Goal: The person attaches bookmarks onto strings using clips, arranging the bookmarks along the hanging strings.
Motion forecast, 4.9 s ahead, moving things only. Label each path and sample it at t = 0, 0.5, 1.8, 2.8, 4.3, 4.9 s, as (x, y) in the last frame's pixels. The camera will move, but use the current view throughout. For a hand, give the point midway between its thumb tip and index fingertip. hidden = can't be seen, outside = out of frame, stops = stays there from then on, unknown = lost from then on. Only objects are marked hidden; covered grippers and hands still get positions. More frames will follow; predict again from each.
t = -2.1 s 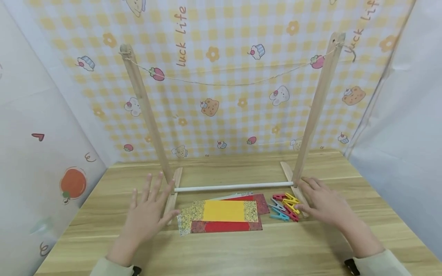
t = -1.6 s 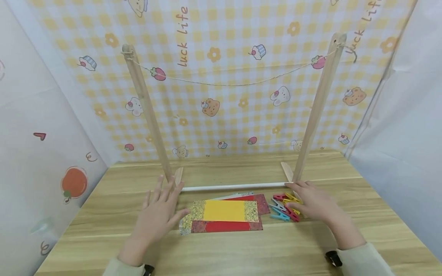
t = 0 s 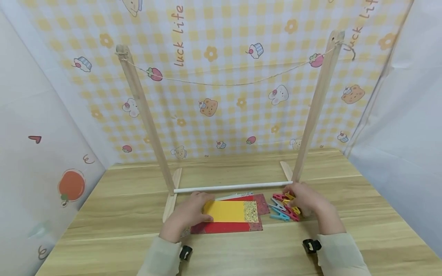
yellow bookmark: (224, 212) (225, 212) (225, 213) (224, 215) (210, 197) (196, 189)
yellow clothespin: (289, 195) (289, 197) (289, 194) (287, 191) (272, 186) (258, 187)
left hand: (211, 210) (210, 211) (211, 214) (212, 215) (193, 201) (179, 194)
right hand: (284, 201) (285, 202) (284, 198) (282, 193) (268, 188) (254, 192)

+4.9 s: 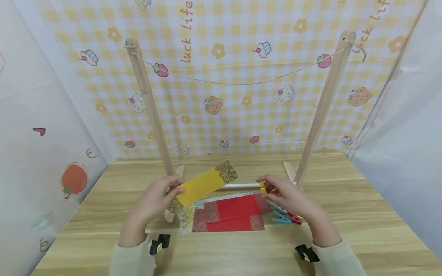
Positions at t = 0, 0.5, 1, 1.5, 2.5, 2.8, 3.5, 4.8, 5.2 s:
yellow bookmark: (200, 186) (193, 184) (181, 177) (172, 161) (167, 132) (168, 128) (165, 119) stops
yellow clothespin: (263, 186) (250, 181) (235, 163) (221, 142) (194, 92) (188, 81) (178, 64) (172, 68) (170, 69)
left hand: (183, 191) (174, 190) (161, 186) (151, 172) (149, 149) (151, 144) (151, 137) stops
right hand: (258, 191) (244, 183) (228, 167) (213, 144) (189, 90) (184, 77) (172, 56) (162, 58) (160, 59)

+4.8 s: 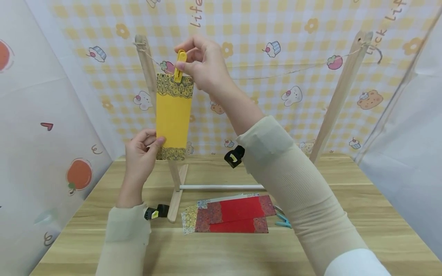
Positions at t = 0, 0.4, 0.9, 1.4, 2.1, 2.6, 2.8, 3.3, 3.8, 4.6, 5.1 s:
yellow clothespin: (180, 66) (178, 67) (176, 70) (172, 75) stops
left hand: (160, 137) (159, 136) (163, 136) (166, 142) (165, 164) (182, 174) (193, 180) (218, 192) (227, 202) (228, 211) (228, 213)
right hand: (172, 56) (169, 57) (166, 59) (191, 60) (240, 107) (268, 146) (278, 156) (291, 179) (288, 199) (289, 209) (289, 210)

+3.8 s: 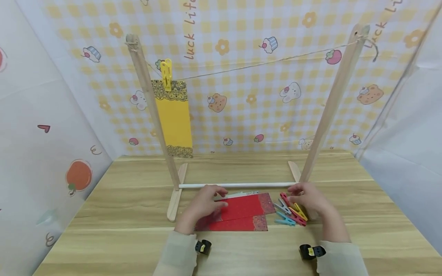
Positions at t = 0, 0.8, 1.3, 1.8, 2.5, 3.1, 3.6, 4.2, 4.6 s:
red bookmark: (240, 207) (240, 207) (239, 208) (238, 208) (235, 212) (231, 209) (229, 200) (225, 187) (222, 176)
red clothespin: (286, 199) (286, 202) (288, 203) (289, 198) (292, 182) (288, 178) (285, 174) (282, 169) (271, 158)
left hand: (225, 201) (227, 209) (227, 212) (225, 210) (220, 211) (214, 208) (211, 201) (206, 193) (202, 186)
right hand: (287, 197) (288, 207) (288, 208) (287, 201) (290, 187) (289, 178) (282, 171) (278, 162) (266, 150)

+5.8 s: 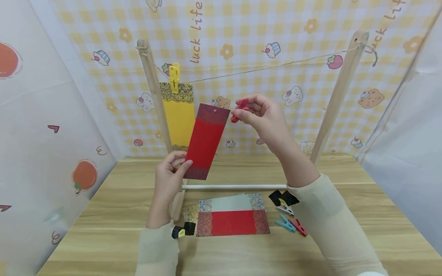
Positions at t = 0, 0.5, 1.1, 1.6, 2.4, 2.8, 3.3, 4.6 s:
red bookmark: (205, 143) (199, 130) (199, 127) (202, 126) (202, 123) (204, 125) stops
red clothespin: (240, 110) (220, 90) (209, 72) (205, 70) (202, 76) (203, 80) stops
left hand: (187, 160) (184, 149) (184, 146) (189, 145) (192, 142) (192, 143) (193, 146) (206, 186)
right hand: (233, 108) (215, 85) (202, 64) (196, 60) (190, 70) (195, 65) (210, 67) (270, 146)

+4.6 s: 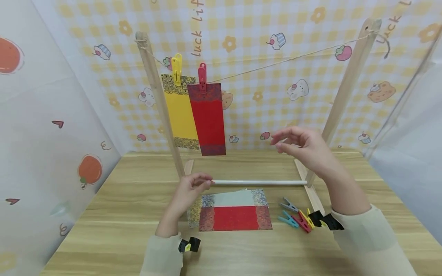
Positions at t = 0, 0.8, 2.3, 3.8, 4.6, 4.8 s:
red clothespin: (303, 223) (303, 223) (303, 225) (304, 199) (299, 198) (298, 197)
left hand: (208, 182) (226, 200) (227, 219) (224, 214) stops
right hand: (273, 143) (294, 194) (296, 226) (296, 207) (292, 199) (291, 198)

